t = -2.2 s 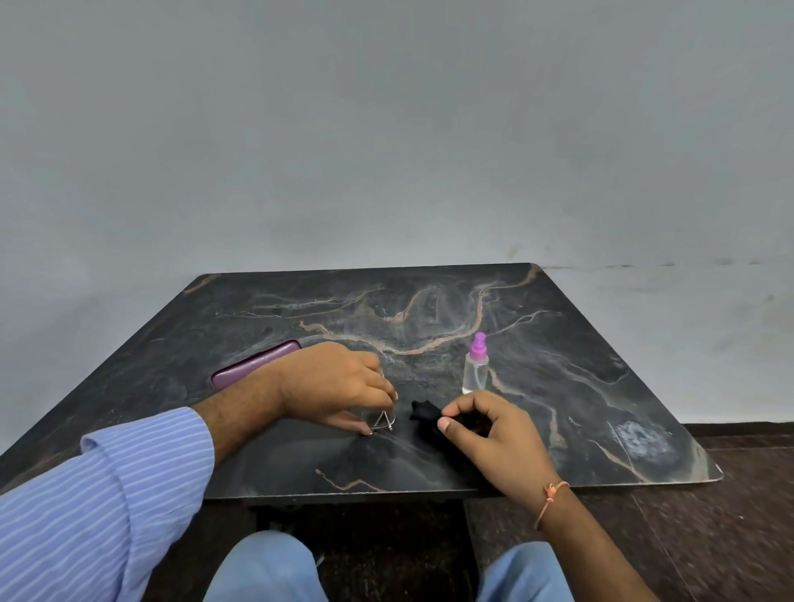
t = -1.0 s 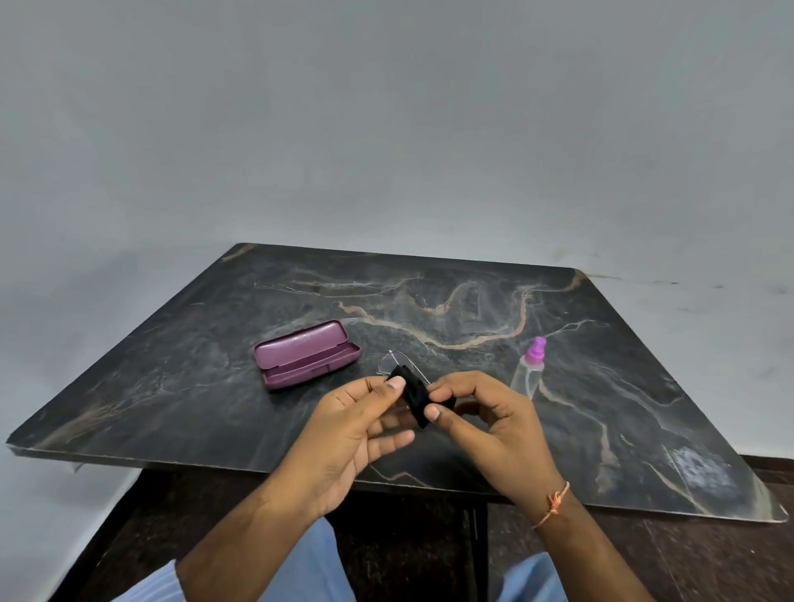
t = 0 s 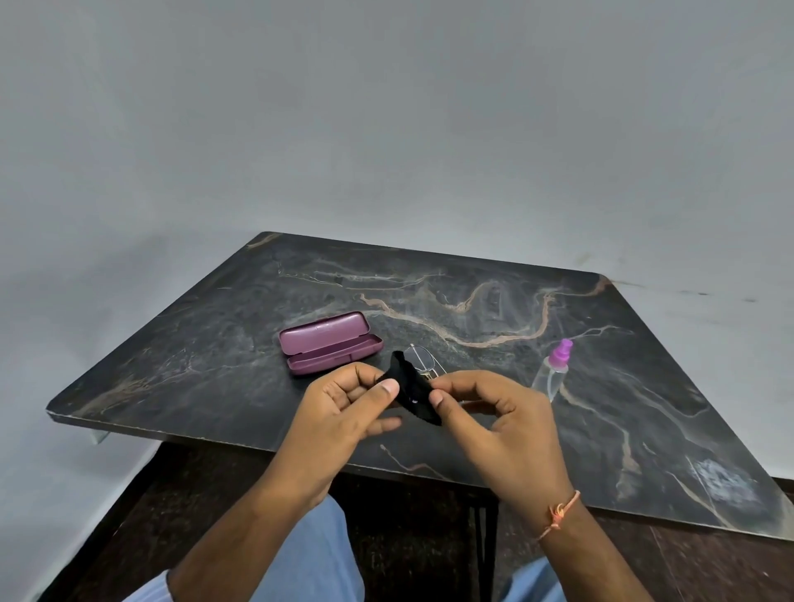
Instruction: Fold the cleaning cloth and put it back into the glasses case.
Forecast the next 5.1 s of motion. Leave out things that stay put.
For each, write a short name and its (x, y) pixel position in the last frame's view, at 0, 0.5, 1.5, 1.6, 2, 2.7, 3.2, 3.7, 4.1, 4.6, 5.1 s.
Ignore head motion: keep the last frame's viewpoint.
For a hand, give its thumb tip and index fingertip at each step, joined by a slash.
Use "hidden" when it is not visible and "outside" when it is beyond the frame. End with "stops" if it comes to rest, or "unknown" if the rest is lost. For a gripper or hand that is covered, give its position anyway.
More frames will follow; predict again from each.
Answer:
black cleaning cloth: (411, 387) (425, 396) (335, 327) (327, 323) (328, 338) (325, 347) (320, 344) (320, 347) (316, 348) stops
left hand: (389, 385)/(400, 390) (373, 375)/(397, 383) (315, 338)/(309, 304) (309, 330)/(308, 308) (306, 343)/(310, 325) (299, 346)/(297, 355) (294, 345)/(287, 338) (291, 344)/(282, 331) (294, 371)/(299, 359) (294, 383)/(284, 375) (295, 379)/(292, 371)
right hand: (439, 398)/(436, 387) (471, 374)/(456, 382) (365, 320)/(367, 310) (358, 313)/(363, 307) (359, 331)/(358, 323) (370, 346)/(359, 346) (352, 337)/(356, 343) (353, 342)/(349, 341) (344, 376)/(359, 363) (349, 369)/(351, 362) (406, 331)/(411, 328)

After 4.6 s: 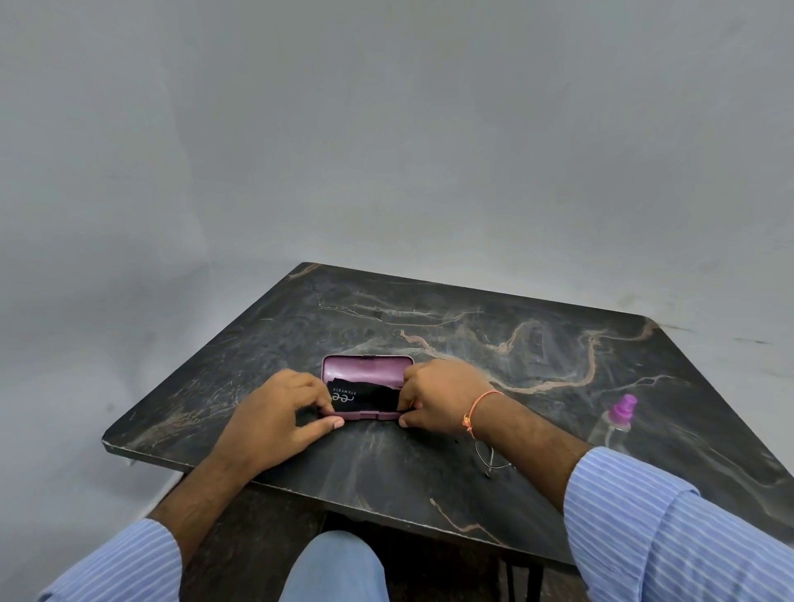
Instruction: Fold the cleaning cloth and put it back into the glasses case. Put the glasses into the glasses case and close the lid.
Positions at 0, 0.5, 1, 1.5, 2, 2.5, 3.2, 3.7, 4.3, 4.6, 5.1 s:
thin metal-framed glasses: (485, 452) (485, 452) (476, 430) (463, 418) (374, 379) (366, 393) (365, 397) (369, 396) hidden hidden hidden
left hand: (340, 425)/(330, 415) (342, 421)/(336, 411) (339, 425)/(336, 400) (348, 406)/(328, 361) (347, 422)/(328, 350) (348, 426)/(328, 344) (347, 425)/(329, 343) (345, 422)/(327, 343) (340, 421)/(342, 385) (335, 401)/(342, 386) (337, 409)/(340, 389)
right hand: (396, 413)/(396, 405) (458, 378)/(462, 375) (473, 417)/(495, 427) (469, 416)/(472, 416) (383, 373)/(386, 371) (371, 386)/(368, 378) (370, 387)/(361, 379) (385, 375)/(380, 361) (392, 416)/(389, 389) (393, 408)/(391, 394) (393, 416)/(392, 393)

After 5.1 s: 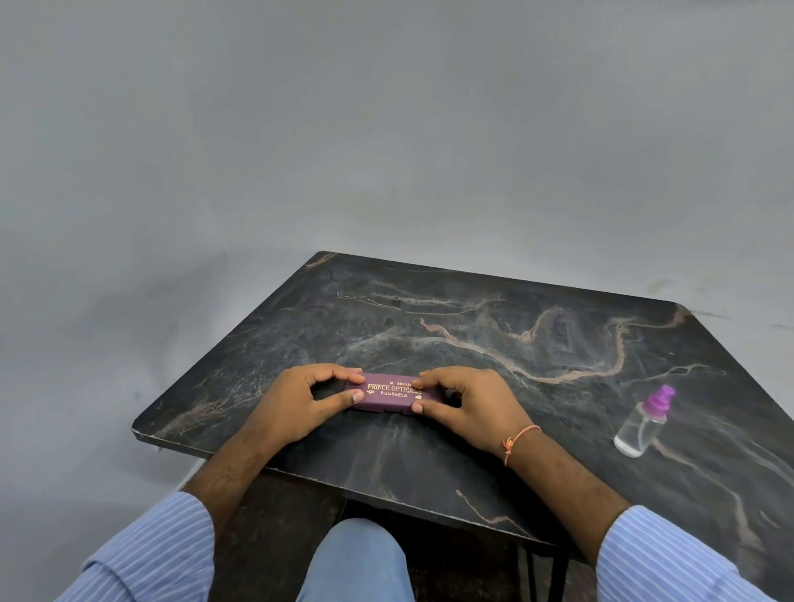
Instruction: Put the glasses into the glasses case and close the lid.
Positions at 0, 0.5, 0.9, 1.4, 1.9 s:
purple glasses case: (390, 392) (440, 402) (515, 426) (506, 425) (506, 425)
left hand: (359, 398)/(362, 379) (412, 425)/(411, 373) (486, 446)/(484, 389) (490, 456)/(467, 383) (474, 469)/(454, 401)
right hand: (416, 406)/(415, 383) (473, 429)/(470, 376) (554, 458)/(554, 407) (541, 469)/(554, 392) (542, 468)/(550, 406)

